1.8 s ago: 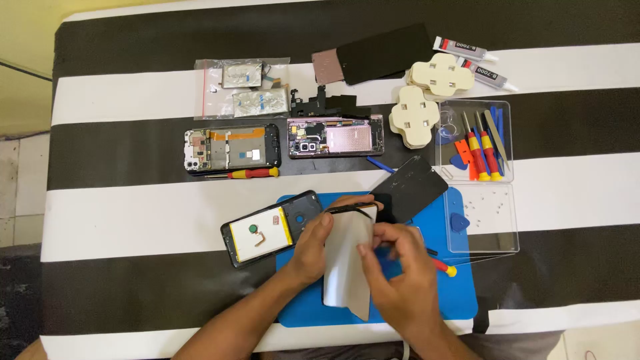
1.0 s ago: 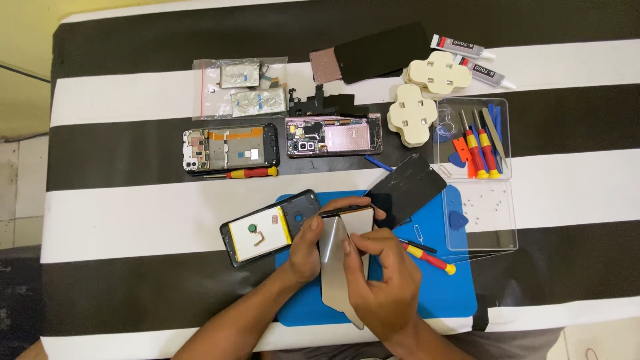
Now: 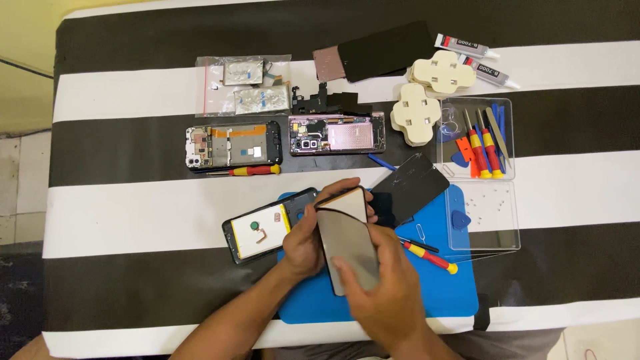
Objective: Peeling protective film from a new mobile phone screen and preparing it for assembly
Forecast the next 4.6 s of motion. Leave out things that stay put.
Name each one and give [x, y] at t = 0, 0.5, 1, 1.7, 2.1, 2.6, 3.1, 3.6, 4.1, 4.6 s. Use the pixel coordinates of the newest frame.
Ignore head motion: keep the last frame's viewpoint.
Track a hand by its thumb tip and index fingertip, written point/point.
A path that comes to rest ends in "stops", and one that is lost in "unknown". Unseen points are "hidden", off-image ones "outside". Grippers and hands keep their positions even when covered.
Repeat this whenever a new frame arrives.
silver-grey screen film: [349, 251] [327, 258] [298, 260] [299, 262] [297, 260] [301, 258] [298, 262] [299, 259] stops
thin black screwdriver: [419, 245] [419, 245] [419, 245] [419, 245] [419, 245] [419, 245] [419, 245] [419, 245] [412, 231] [414, 219]
red and yellow screwdriver: [429, 257] [429, 257] [429, 257] [429, 257] [429, 257] [429, 257] [429, 257] [415, 256] [422, 264] [422, 264]
left hand: [311, 210]/[357, 183] [307, 211]/[350, 181] [306, 199]/[349, 180] [306, 196]/[348, 177] [307, 196]/[354, 176] [314, 206]/[363, 180] [312, 206]/[361, 182] [314, 192]/[359, 183] [316, 190]/[356, 181] [318, 186]/[361, 177]
right hand: [337, 261]/[364, 227] [319, 291]/[331, 285] [283, 313]/[295, 282] [327, 295]/[333, 269] [367, 250]/[371, 239] [356, 235]/[369, 213] [290, 299]/[307, 259] [406, 259]/[409, 246] [431, 251]/[424, 235] [431, 219]/[417, 215]

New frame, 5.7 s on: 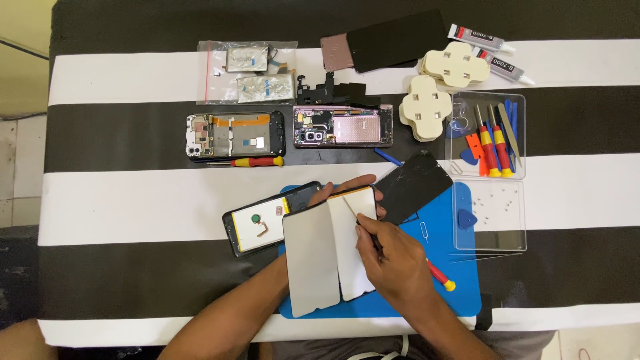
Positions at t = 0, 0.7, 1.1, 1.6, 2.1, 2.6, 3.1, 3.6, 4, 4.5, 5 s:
phone with white screen layer: [355, 243] [355, 245] [353, 244] [355, 247] [356, 248] [355, 245] [344, 230] [342, 229] [343, 229] [338, 225] [339, 225]
silver-grey screen film: [312, 260] [312, 260] [312, 259] [310, 259] [313, 262] [310, 260] [300, 254] [316, 254] [328, 272] [321, 259] [326, 265]
thin black screwdriver: [362, 222] [359, 224] [358, 226] [351, 219] [348, 216] [353, 226] [404, 286] [388, 299] [385, 299] [382, 293] [386, 293]
left hand: [332, 183]/[374, 178] [332, 184]/[375, 180] [331, 183]/[373, 177] [333, 185]/[376, 179] [334, 191]/[376, 181] [329, 186]/[372, 180] [313, 179]/[356, 166] [308, 174]/[347, 163] [307, 174]/[345, 163] [301, 173]/[336, 159] [300, 175]/[338, 160]
right hand: [360, 235]/[361, 216] [357, 237]/[358, 219] [353, 233]/[357, 218] [345, 229]/[354, 220] [337, 226]/[350, 229] [345, 235]/[356, 235] [404, 296]/[407, 294] [385, 303]/[389, 296] [382, 301]/[386, 293] [383, 296]/[381, 295] [381, 300]/[386, 295]

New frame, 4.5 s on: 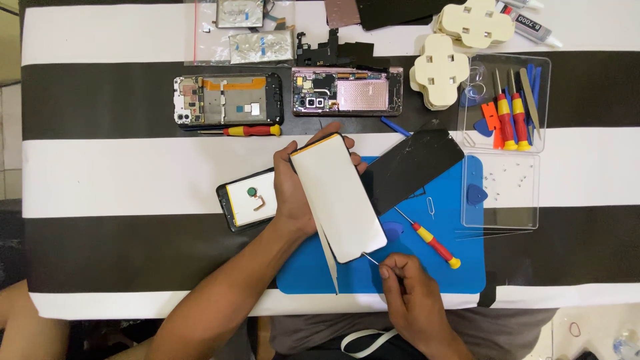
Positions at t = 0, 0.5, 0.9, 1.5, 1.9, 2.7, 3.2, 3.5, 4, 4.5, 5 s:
silver-grey screen film: [320, 234] [325, 240] [327, 247] [311, 227] [319, 233] [308, 225] [311, 233] [312, 233] [315, 235] [320, 233] [304, 232]
left hand: [298, 141]/[338, 127] [297, 143]/[340, 128] [294, 143]/[334, 125] [293, 142]/[331, 124] [291, 143]/[331, 125] [283, 142]/[322, 124] [286, 149]/[325, 132] [286, 152]/[328, 132] [285, 150]/[325, 130] stops

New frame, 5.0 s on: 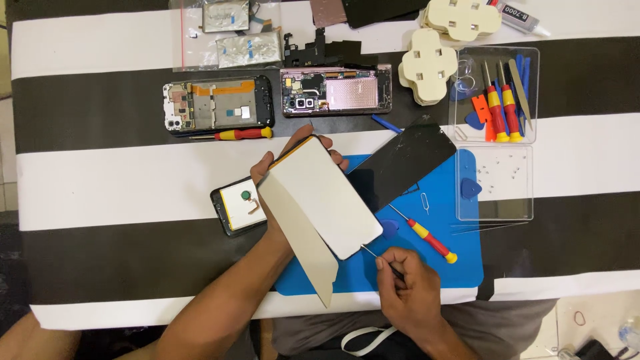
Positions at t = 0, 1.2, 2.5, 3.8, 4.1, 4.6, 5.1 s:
phone with white screen layer: [325, 198] [322, 195] [317, 192] [339, 177] [338, 179] stops
silver-grey screen film: [299, 235] [297, 230] [318, 231] [341, 171] stops
thin black screwdriver: [386, 264] [383, 257] [393, 240] [418, 225] [411, 229] [400, 232] [393, 241]
red and yellow screwdriver: [428, 237] [428, 237] [436, 227] hidden hidden [448, 227] [448, 227]
left hand: [272, 156]/[311, 132] [263, 152]/[297, 128] [251, 157]/[282, 126] [332, 173]/[330, 138] [329, 171]/[336, 137] [323, 174]/[341, 135] [325, 176]/[340, 136]
right hand: [378, 262]/[380, 263] [374, 249]/[371, 251] [381, 233]/[385, 236] [404, 224]/[395, 215] [399, 229]/[394, 212] [394, 232]/[389, 218] [388, 239]/[380, 229]

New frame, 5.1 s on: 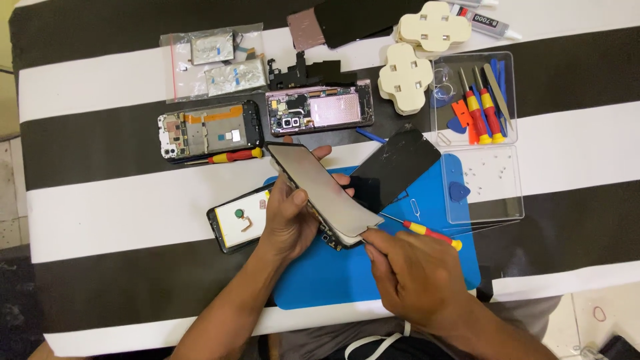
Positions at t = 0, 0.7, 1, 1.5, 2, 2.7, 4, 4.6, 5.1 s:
phone with white screen layer: [318, 196] [316, 191] [315, 192] [313, 192] [312, 191] [311, 190] [305, 187] [299, 188] [299, 189]
silver-grey screen film: [324, 190] [320, 185] [317, 184] [315, 186] [315, 183] [316, 183] [307, 180] [302, 181] [302, 184]
thin black screwdriver: [378, 249] [376, 244] [380, 243] [380, 243] [379, 240] [384, 231] [387, 219] stops
left hand: [305, 191]/[322, 152] [307, 186]/[311, 153] [309, 190]/[312, 149] [311, 195]/[313, 145] [311, 195]/[299, 143] [311, 192]/[306, 145] [300, 187]/[294, 146] [299, 192]/[292, 146] [299, 192]/[286, 153]
right hand: [372, 247]/[365, 238] [371, 245]/[358, 228] [376, 243]/[359, 227] [374, 240]/[362, 226] [377, 239]/[360, 223] [376, 229]/[365, 214] [385, 219]/[368, 201] [382, 217]/[361, 203] [387, 218]/[367, 200]

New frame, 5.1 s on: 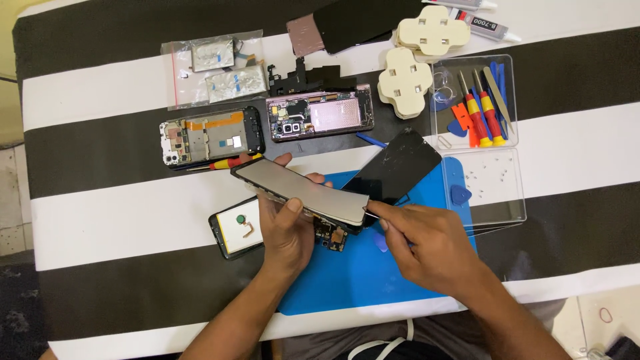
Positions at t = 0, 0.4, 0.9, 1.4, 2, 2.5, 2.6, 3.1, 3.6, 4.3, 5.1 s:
silver-grey screen film: [302, 190] [303, 190] [300, 188] [298, 186] [289, 193] [298, 202] [299, 201] [297, 200] [299, 195] stops
thin black screwdriver: [387, 222] [385, 224] [382, 221] [378, 217] [383, 221] [393, 232] [393, 236] [383, 230] [379, 224] [374, 220] [373, 220]
left hand: [299, 199]/[285, 160] [306, 201]/[283, 161] [298, 196]/[287, 157] [291, 193]/[285, 157] [284, 199]/[238, 155] [295, 211]/[291, 155] [295, 212]/[287, 154] [295, 214]/[286, 154] [283, 192]/[293, 158] [284, 196]/[284, 162] [292, 196]/[286, 165]
right hand: [387, 224]/[367, 205] [379, 215]/[358, 202] [377, 211]/[357, 201] [379, 210]/[355, 197] [387, 227]/[369, 199] [387, 236]/[363, 206] [385, 241]/[359, 210] [378, 234]/[361, 206] [375, 221]/[353, 207] [370, 216]/[348, 200] [372, 213]/[348, 200]

